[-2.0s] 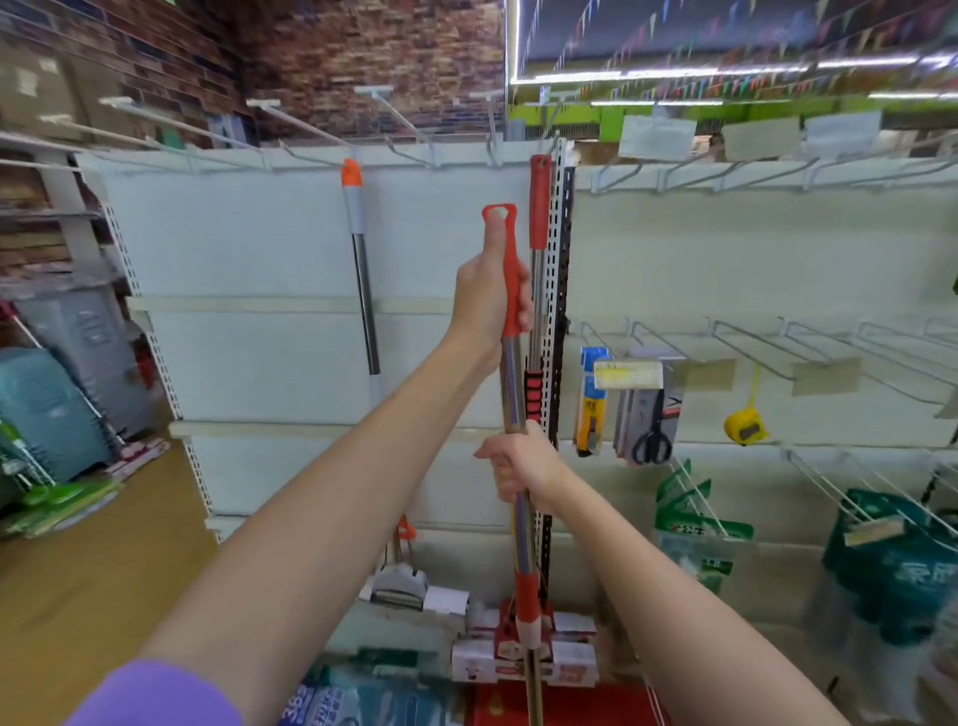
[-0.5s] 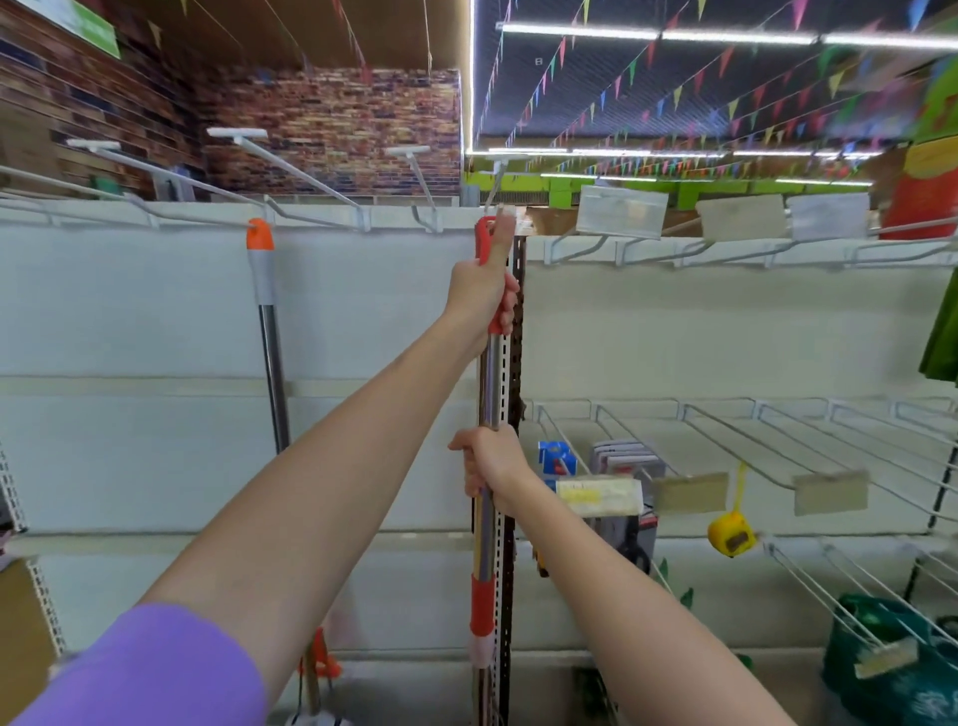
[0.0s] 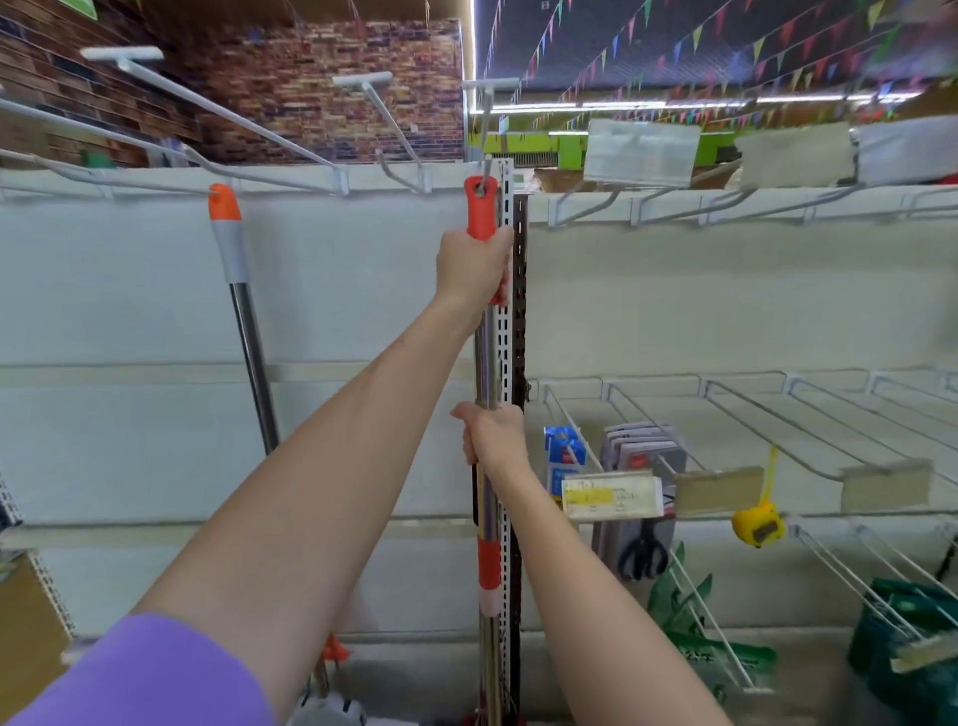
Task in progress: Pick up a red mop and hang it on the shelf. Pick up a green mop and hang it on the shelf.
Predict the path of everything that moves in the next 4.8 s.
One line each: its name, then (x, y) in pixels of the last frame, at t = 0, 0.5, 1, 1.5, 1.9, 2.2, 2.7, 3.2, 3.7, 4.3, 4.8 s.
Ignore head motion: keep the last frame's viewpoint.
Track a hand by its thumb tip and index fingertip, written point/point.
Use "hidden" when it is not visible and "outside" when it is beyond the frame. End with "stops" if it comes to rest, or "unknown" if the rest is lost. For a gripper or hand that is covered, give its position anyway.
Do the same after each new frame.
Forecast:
red-handled sponge mop: (488, 527) (492, 515) (494, 491) (507, 518) (512, 514) (510, 521) (476, 520) (447, 519) hidden hidden hidden
left hand: (505, 240)/(501, 254) (498, 266)/(458, 251) (496, 260)/(480, 260) (491, 264)/(490, 280) (492, 264)/(489, 277) (492, 269)/(489, 276) (332, 395)/(352, 367) (85, 454)/(96, 445) outside outside outside
right hand: (457, 417)/(472, 420) (466, 390)/(470, 399) (469, 380)/(493, 362) (471, 397)/(500, 367) (467, 403)/(495, 372) (466, 402)/(494, 372) (473, 407)/(509, 390) (161, 483)/(207, 425) outside outside outside

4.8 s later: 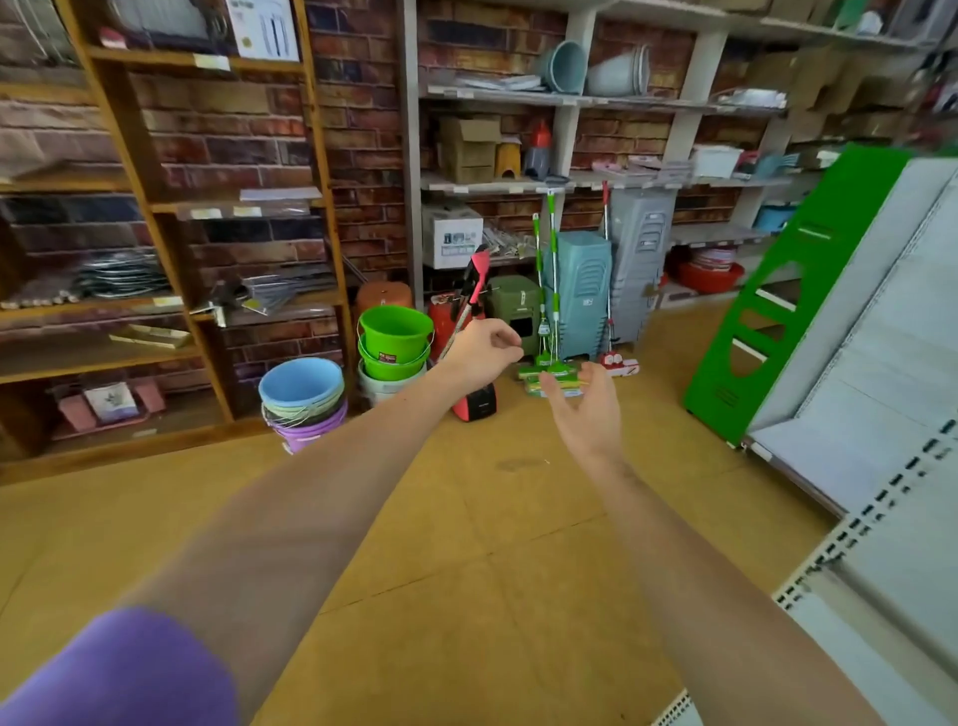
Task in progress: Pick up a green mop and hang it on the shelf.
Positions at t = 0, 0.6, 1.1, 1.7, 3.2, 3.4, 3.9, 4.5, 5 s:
left hand: (519, 351)/(519, 347) (522, 256)/(523, 256) (544, 246)/(544, 249) (563, 222)/(562, 225) (557, 210)/(554, 212) (559, 207)/(556, 210) (559, 209)/(551, 210) (565, 206)/(561, 207) (574, 208)/(570, 207)
right hand: (543, 373)/(582, 362) (532, 279)/(563, 277) (552, 254)/(568, 266) (578, 230)/(592, 236) (567, 212)/(575, 214) (566, 213)/(573, 216) (555, 220)/(559, 223) (551, 223)/(554, 222) (562, 224)/(565, 222)

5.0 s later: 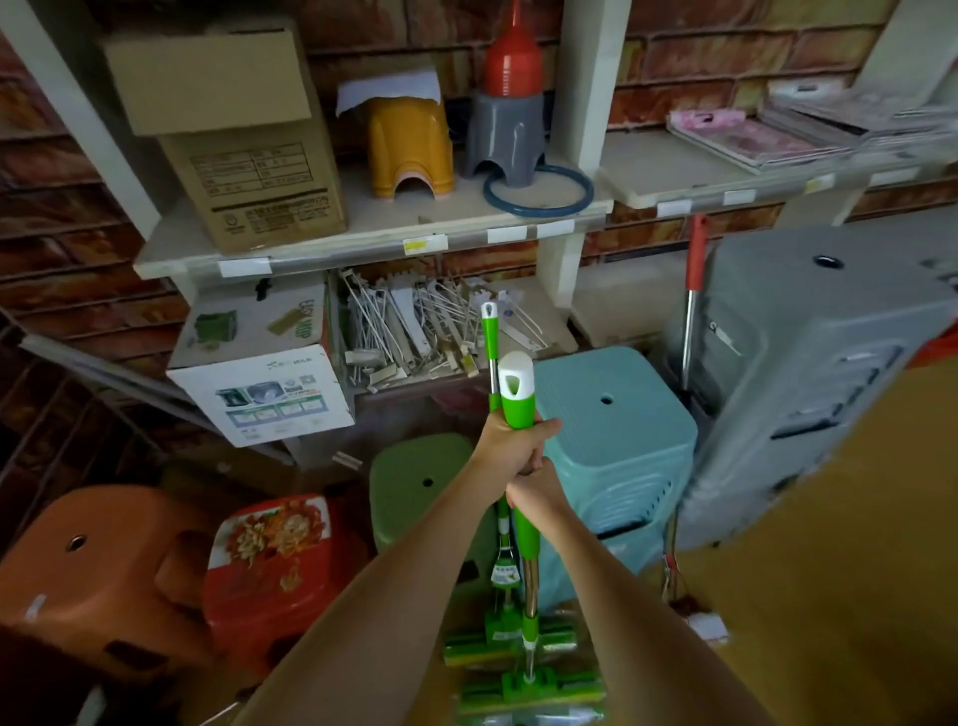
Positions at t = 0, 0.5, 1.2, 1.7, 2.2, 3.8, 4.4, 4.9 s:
long green sponge mop: (530, 576) (522, 617) (516, 633) outside outside hidden hidden hidden
left hand: (554, 429)/(534, 439) (537, 523)/(516, 547) (553, 565)/(536, 592) outside unknown
right hand: (505, 480)/(512, 483) (485, 576)/(490, 579) (504, 614)/(505, 596) outside unknown

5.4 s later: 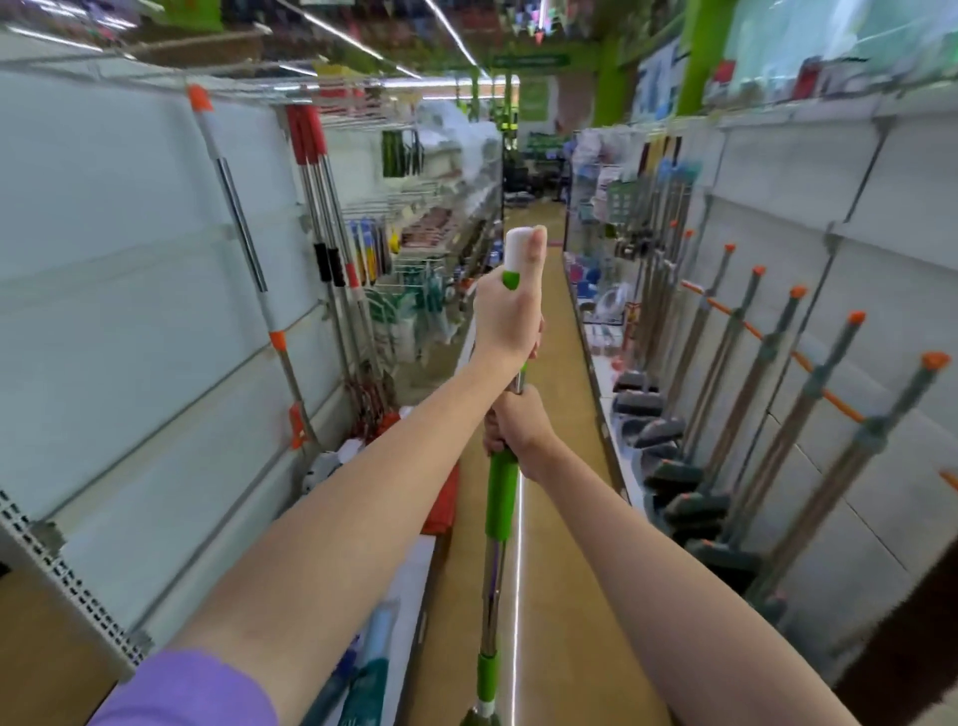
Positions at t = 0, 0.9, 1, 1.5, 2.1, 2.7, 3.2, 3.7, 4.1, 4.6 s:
long green sponge mop: (495, 561) (494, 394) (489, 385) (468, 361) (462, 348) (401, 336) (306, 330) (256, 350) (273, 343) (260, 341)
left hand: (539, 239)/(535, 307) (491, 186)/(494, 223) (481, 182)/(486, 221) (429, 172)/(433, 210) (382, 148)/(371, 186) (258, 57)/(226, 98) outside outside outside outside
right hand: (486, 404)/(501, 407) (471, 301)/(485, 292) (463, 297)/(479, 288) (421, 294)/(434, 282) (399, 289)/(390, 292) (284, 260)/(291, 260) (130, 228)/(139, 228) (86, 255)/(87, 252) (103, 242)/(105, 245) (94, 256)/(103, 254)

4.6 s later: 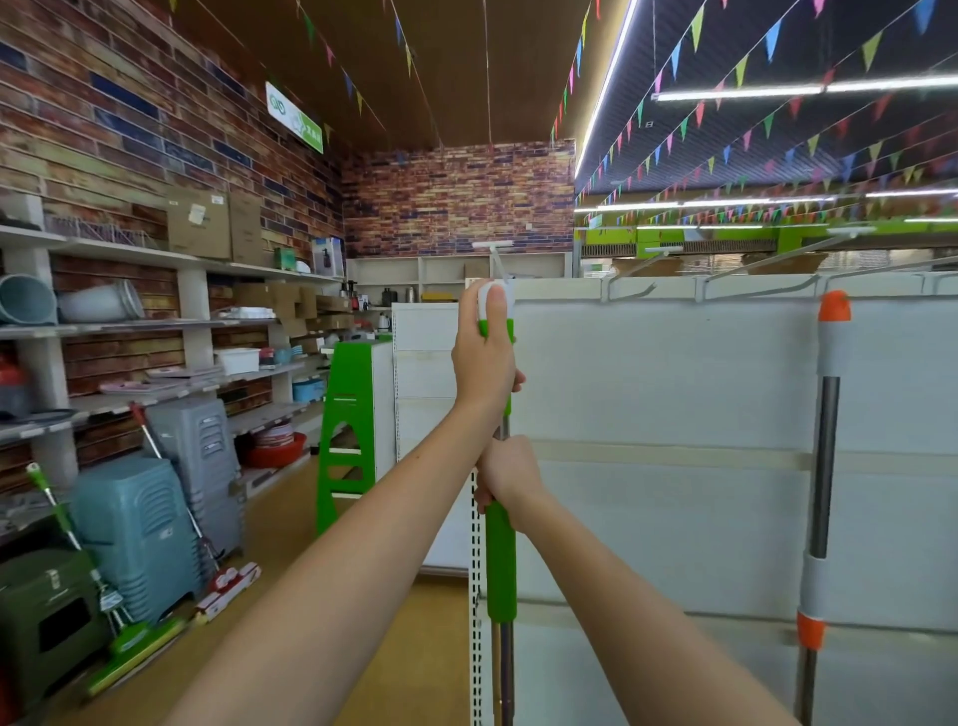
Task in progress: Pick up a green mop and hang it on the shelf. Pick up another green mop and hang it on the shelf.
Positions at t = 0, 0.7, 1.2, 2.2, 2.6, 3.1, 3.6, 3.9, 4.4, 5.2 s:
long green sponge mop: (503, 629) (509, 558) (503, 512) (502, 509) (484, 518) (467, 537) hidden hidden hidden hidden
left hand: (492, 289)/(500, 283) (519, 302)/(505, 298) (519, 308)/(504, 306) (518, 311)/(501, 297) (514, 331)/(495, 296) (342, 391)/(341, 377) (131, 448)/(123, 442) (50, 478)/(36, 474) (94, 455)/(81, 455) (71, 450)/(60, 453)
right hand: (481, 462)/(480, 463) (496, 440)/(498, 439) (498, 425)/(500, 422) (493, 416)/(501, 422) (497, 407)/(502, 419) (396, 441)/(433, 427) (151, 465)/(194, 445) (94, 484)/(135, 467) (111, 465)/(144, 454) (101, 450)/(127, 440)

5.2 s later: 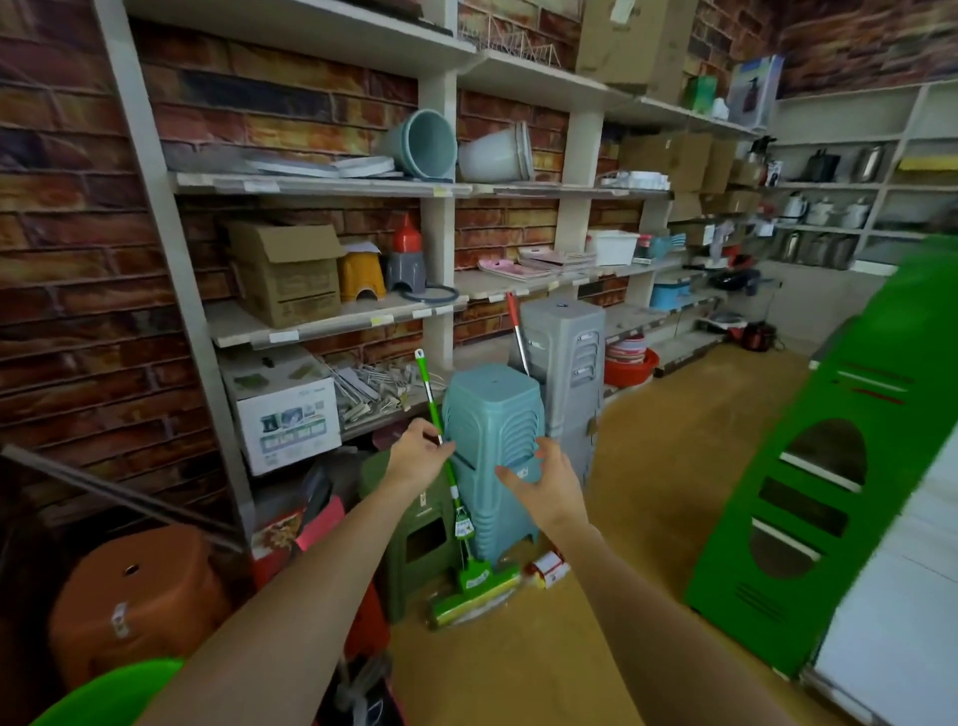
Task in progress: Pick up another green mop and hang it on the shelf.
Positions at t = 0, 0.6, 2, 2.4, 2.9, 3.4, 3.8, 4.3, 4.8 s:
short green sponge mop: (451, 476) (451, 476) (451, 476) (451, 476) (451, 476) (438, 469) (445, 473) (458, 477) (477, 487)
left hand: (453, 442)/(437, 439) (450, 391)/(438, 391) (429, 365)/(423, 367) (423, 367)/(417, 371) (420, 373)/(418, 373) (432, 372)/(422, 370) (447, 366)/(443, 366) (466, 372)/(462, 373) (496, 386)/(490, 394)
right hand: (498, 466)/(537, 438) (482, 405)/(505, 389) (443, 369)/(454, 365) (437, 374)/(450, 371) (430, 383)/(436, 378) (423, 394)/(426, 393) (430, 394)/(433, 395) (449, 399)/(452, 396) (478, 414)/(477, 411)

